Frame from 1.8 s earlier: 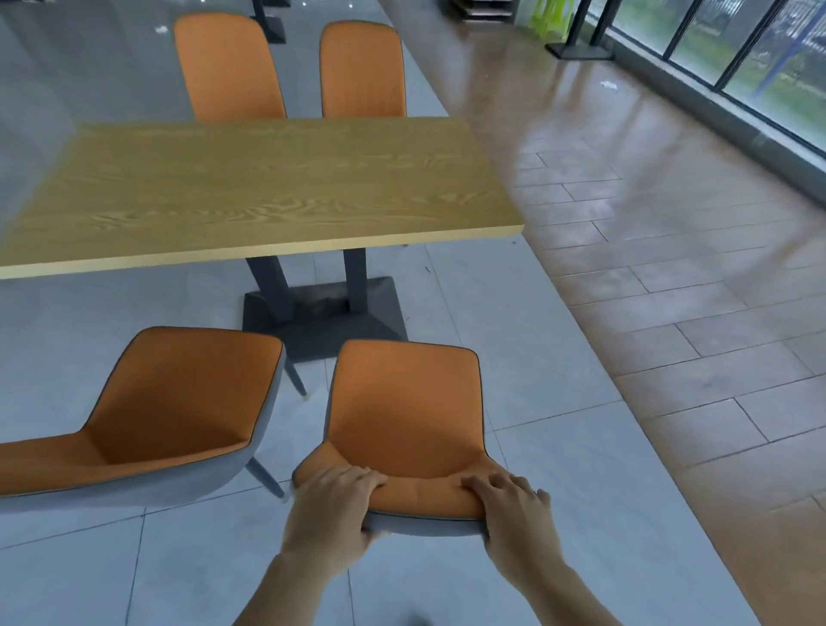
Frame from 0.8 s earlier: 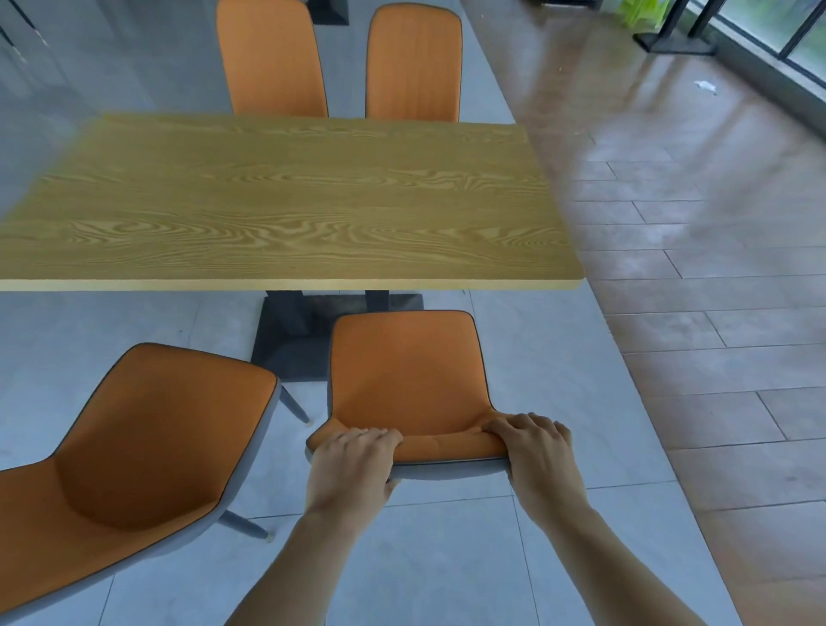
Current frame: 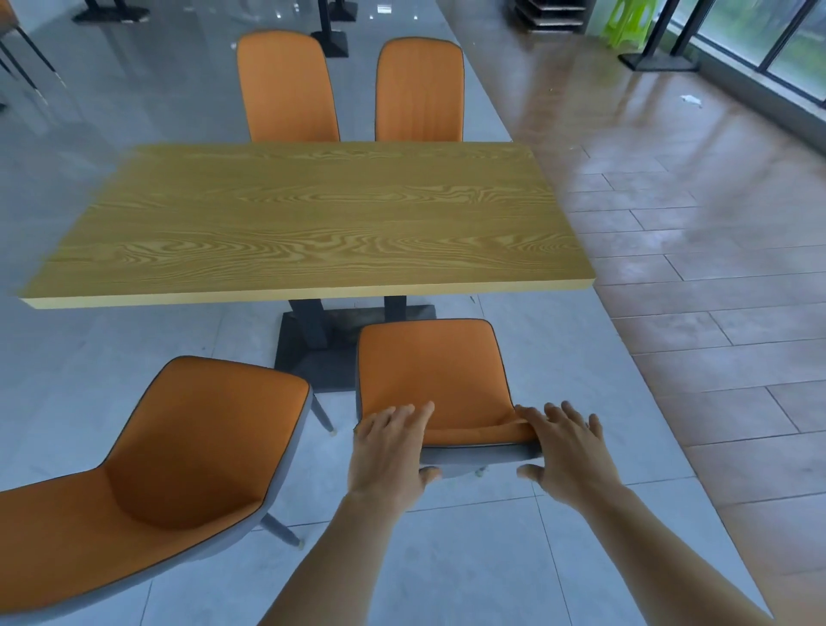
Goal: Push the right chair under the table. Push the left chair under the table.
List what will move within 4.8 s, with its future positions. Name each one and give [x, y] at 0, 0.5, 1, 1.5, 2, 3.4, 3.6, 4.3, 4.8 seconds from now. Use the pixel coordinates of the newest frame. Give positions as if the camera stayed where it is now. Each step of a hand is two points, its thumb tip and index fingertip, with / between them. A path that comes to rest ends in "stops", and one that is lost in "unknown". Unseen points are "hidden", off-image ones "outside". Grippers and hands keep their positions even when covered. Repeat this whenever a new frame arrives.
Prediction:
orange chair with grey back: [436, 394] [473, 399] stops
orange chair with grey back: [187, 471] [187, 471] [167, 466] [197, 431] [196, 419] hidden hidden hidden hidden
left hand: [443, 462]/[428, 397] outside outside outside outside/[14, 479] outside outside [93, 1]/outside outside
right hand: [515, 466]/[520, 409] [15, 607]/[125, 495] outside [132, 505]/[116, 479] [144, 475]/[128, 457] outside/[15, 121] outside/[42, 76] [116, 18]/[152, 23] [226, 12]/[250, 21]

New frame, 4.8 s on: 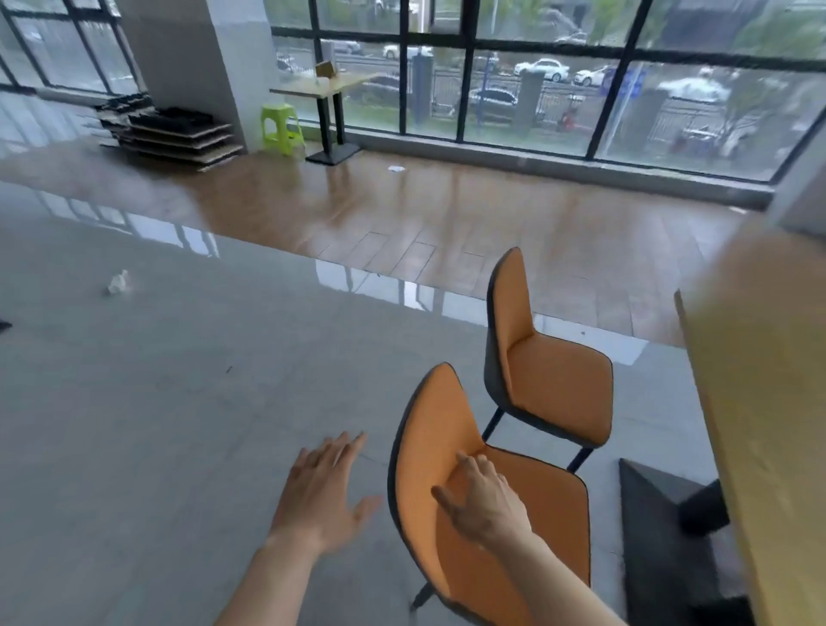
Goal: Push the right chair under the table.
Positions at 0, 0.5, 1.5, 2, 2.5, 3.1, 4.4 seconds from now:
orange chair with grey back: [478, 503] [478, 503] [480, 485] [499, 502] [573, 540] [615, 583] [606, 574]
left hand: [379, 487]/[362, 426] [429, 367]/[447, 343] [406, 395]/[441, 409] [446, 402]/[460, 419] [517, 432]/[535, 450] [559, 479]/[574, 496] [537, 347]/[577, 346]
right hand: [433, 484]/[461, 447] [454, 422]/[494, 436] [392, 424]/[431, 458] [423, 475]/[458, 473] [514, 521]/[540, 513] [572, 588]/[596, 574] [546, 368]/[587, 406]

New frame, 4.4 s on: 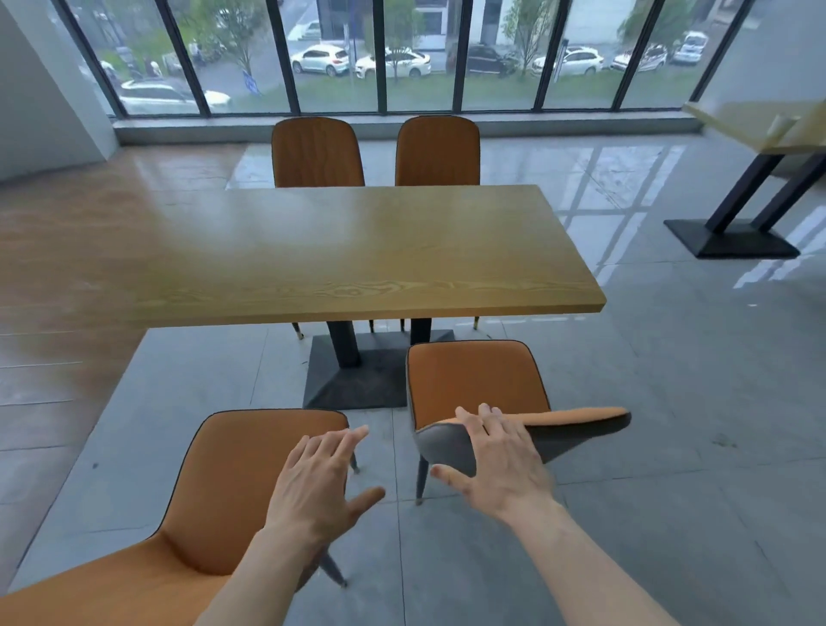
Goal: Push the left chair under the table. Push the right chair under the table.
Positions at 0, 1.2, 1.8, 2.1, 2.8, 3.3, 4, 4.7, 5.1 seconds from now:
orange chair with grey back: [226, 510] [260, 494] [288, 433] [288, 418] [283, 418] stops
left hand: [390, 487]/[368, 425] outside/[75, 589] [158, 495]/[180, 464] [159, 468]/[181, 436] [156, 458]/[171, 436] [253, 438]/[259, 388] [501, 447]/[503, 405] [486, 432]/[502, 411] [483, 456]/[474, 394]
right hand: [429, 463]/[460, 405] [220, 588]/[206, 544] [289, 461]/[273, 437] [287, 436]/[271, 420] [274, 448]/[262, 422] [360, 440]/[383, 385] [571, 442]/[558, 400] [583, 429]/[556, 404] [527, 456]/[532, 389]

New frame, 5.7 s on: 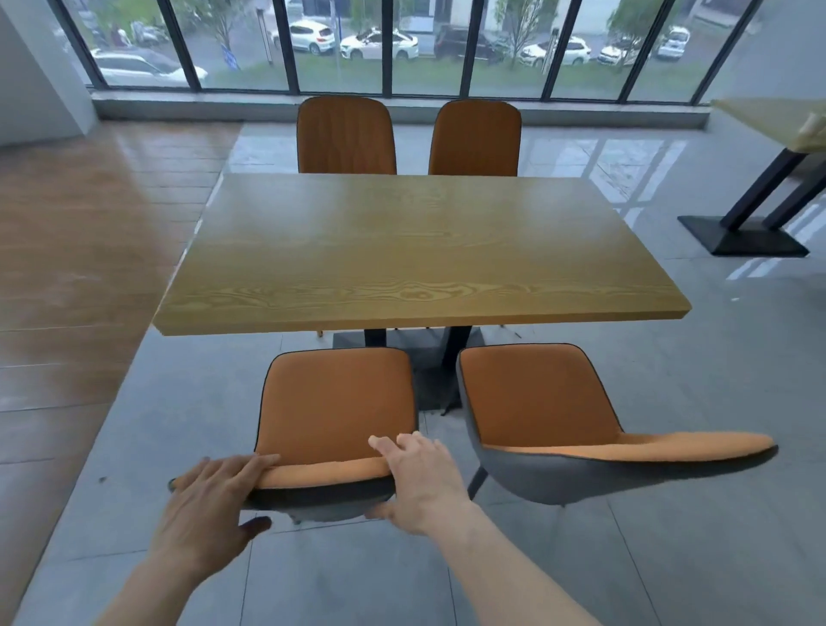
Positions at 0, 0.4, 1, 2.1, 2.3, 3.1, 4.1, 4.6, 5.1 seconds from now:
orange chair with grey back: [336, 432] [335, 433] [342, 428] [330, 458] stops
left hand: [271, 536]/[278, 467] [271, 522]/[282, 490] [266, 511]/[286, 480] [40, 334]/[51, 297] [24, 281]/[29, 249] [106, 111]/[113, 96] [311, 57]/[330, 45] [367, 97]/[371, 100] [356, 97]/[351, 100]
right hand: [366, 512]/[372, 436] [401, 481]/[381, 466] [405, 471]/[389, 462] [107, 345]/[173, 303] [86, 284]/[146, 250] [154, 129]/[189, 122] [326, 80]/[346, 95] [338, 93]/[336, 118] [329, 99]/[326, 114]

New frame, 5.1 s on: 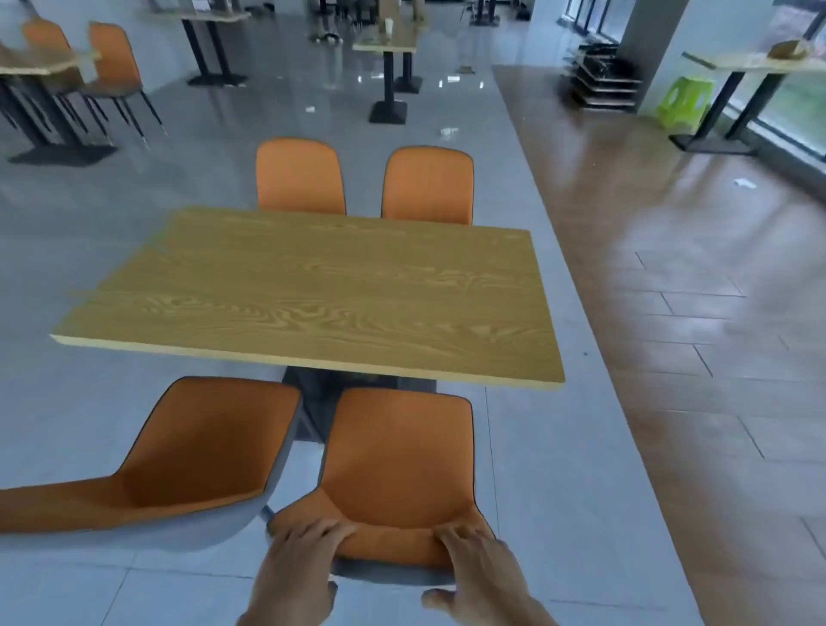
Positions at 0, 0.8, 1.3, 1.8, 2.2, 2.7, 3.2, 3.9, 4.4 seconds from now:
orange chair with grey back: [194, 458] [194, 458] [194, 458] [194, 458] [194, 458] [194, 458] [194, 458] [128, 463] [126, 469]
left hand: [344, 569]/[365, 514] [296, 600]/[332, 549] [293, 588]/[332, 544] [311, 562]/[337, 525] [329, 555]/[357, 516] [325, 585]/[344, 506] outside/[28, 454] outside/[6, 502] outside/[4, 506]
right hand: [421, 596]/[431, 535] [435, 579]/[415, 531] [437, 567]/[418, 528] [430, 575]/[411, 532] [450, 564]/[429, 521] [418, 590]/[429, 517] [20, 565]/[109, 475] [100, 538]/[103, 507] [95, 545]/[97, 518]

